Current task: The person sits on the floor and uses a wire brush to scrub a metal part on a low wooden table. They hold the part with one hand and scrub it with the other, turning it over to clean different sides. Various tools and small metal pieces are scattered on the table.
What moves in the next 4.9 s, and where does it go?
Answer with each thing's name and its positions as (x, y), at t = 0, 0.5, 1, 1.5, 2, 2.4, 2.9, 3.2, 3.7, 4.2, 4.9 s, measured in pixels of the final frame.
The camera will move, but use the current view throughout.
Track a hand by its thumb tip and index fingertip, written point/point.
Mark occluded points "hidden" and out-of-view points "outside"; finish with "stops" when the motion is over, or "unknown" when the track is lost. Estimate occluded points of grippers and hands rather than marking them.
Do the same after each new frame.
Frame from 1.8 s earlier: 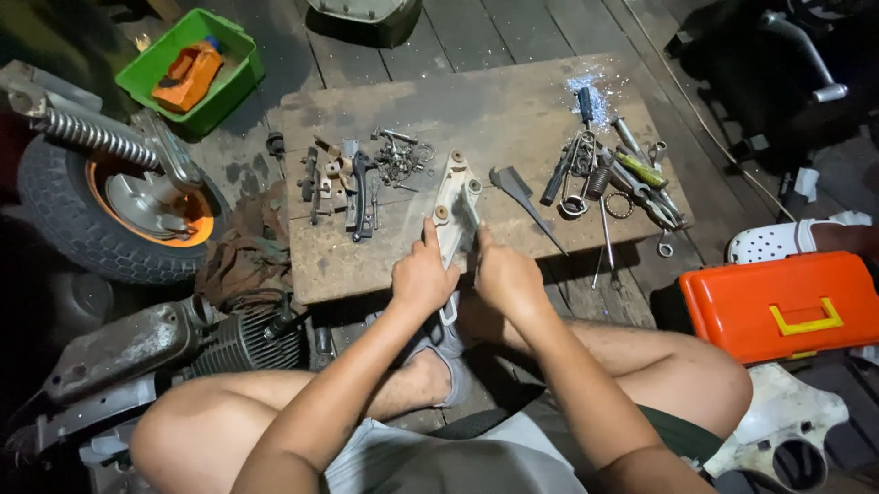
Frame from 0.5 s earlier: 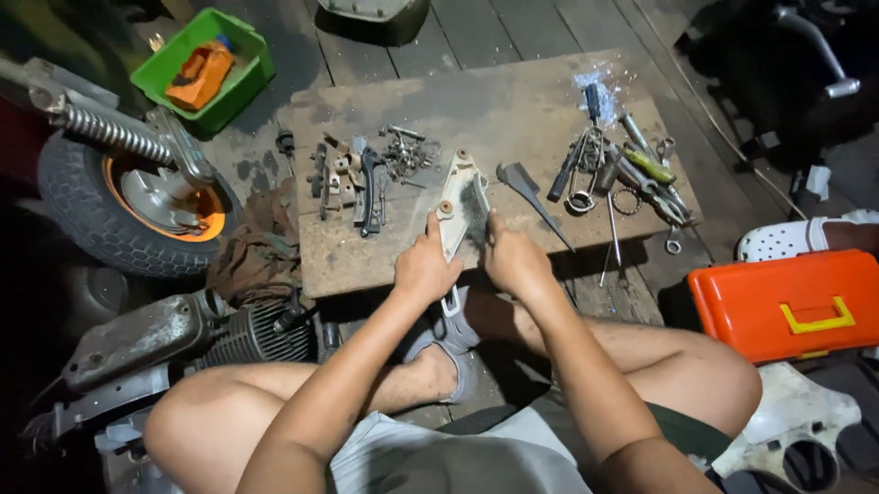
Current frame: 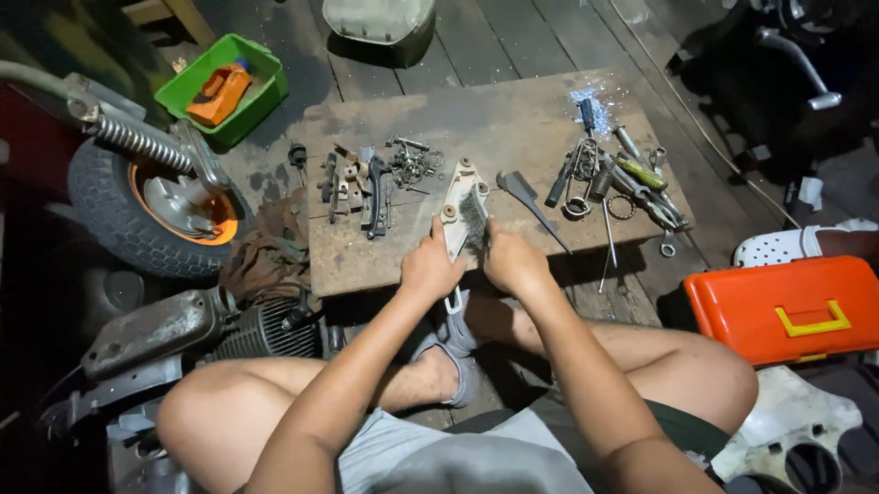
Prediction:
wire brush: (477, 217) (479, 231) (488, 225) (482, 230) (490, 216) (500, 235) (497, 233) (489, 234) (486, 223) (485, 231) (482, 232)
off-white metal bracket: (460, 214) (465, 217) (467, 221) (466, 218) (473, 219) (479, 211) (475, 213) (467, 211) stops
right hand: (489, 254)/(495, 230) (498, 257)/(496, 234) (502, 248)/(500, 229) (500, 261)/(502, 232) (495, 240)/(501, 238) (509, 262)/(516, 245) (515, 264)/(516, 241) (507, 266)/(509, 243) (504, 265)/(505, 235) (503, 265)/(508, 243) (498, 266)/(503, 243)

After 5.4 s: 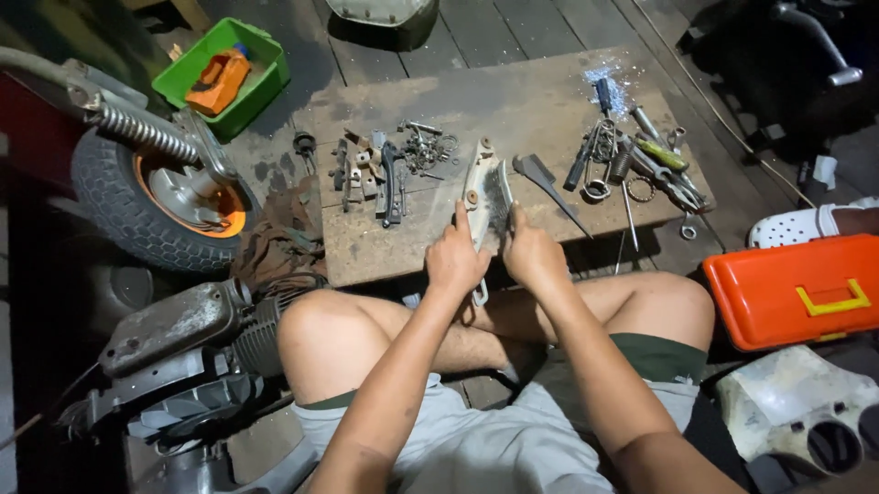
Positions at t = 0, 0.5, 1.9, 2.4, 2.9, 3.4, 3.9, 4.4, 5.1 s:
wire brush: (501, 198) (495, 213) (497, 201) (497, 216) (499, 205) (495, 211) (497, 203) (497, 212) (495, 197)

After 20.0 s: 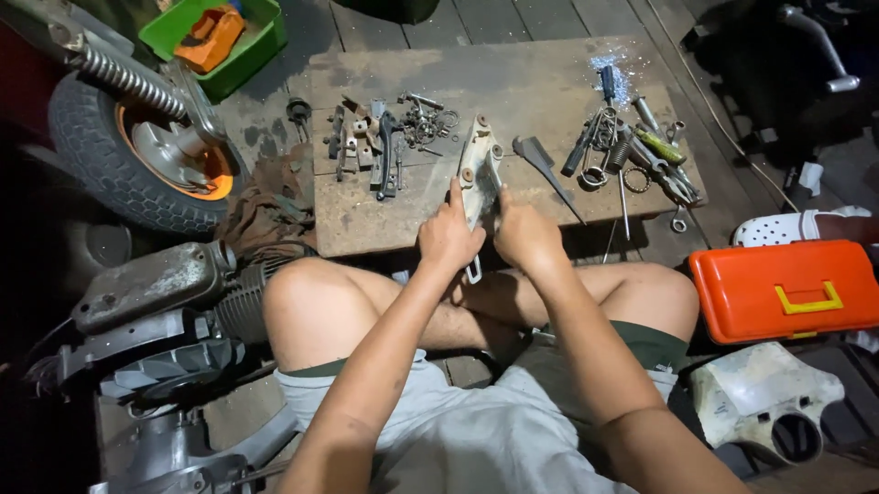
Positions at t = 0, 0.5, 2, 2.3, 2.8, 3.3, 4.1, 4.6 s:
right hand: (505, 233)/(508, 197) (509, 217)/(507, 188) (509, 217)/(511, 187) (510, 218)/(507, 185) (511, 217)/(507, 192) (510, 209)/(512, 184) (508, 216)/(513, 184) (507, 222)/(513, 188)

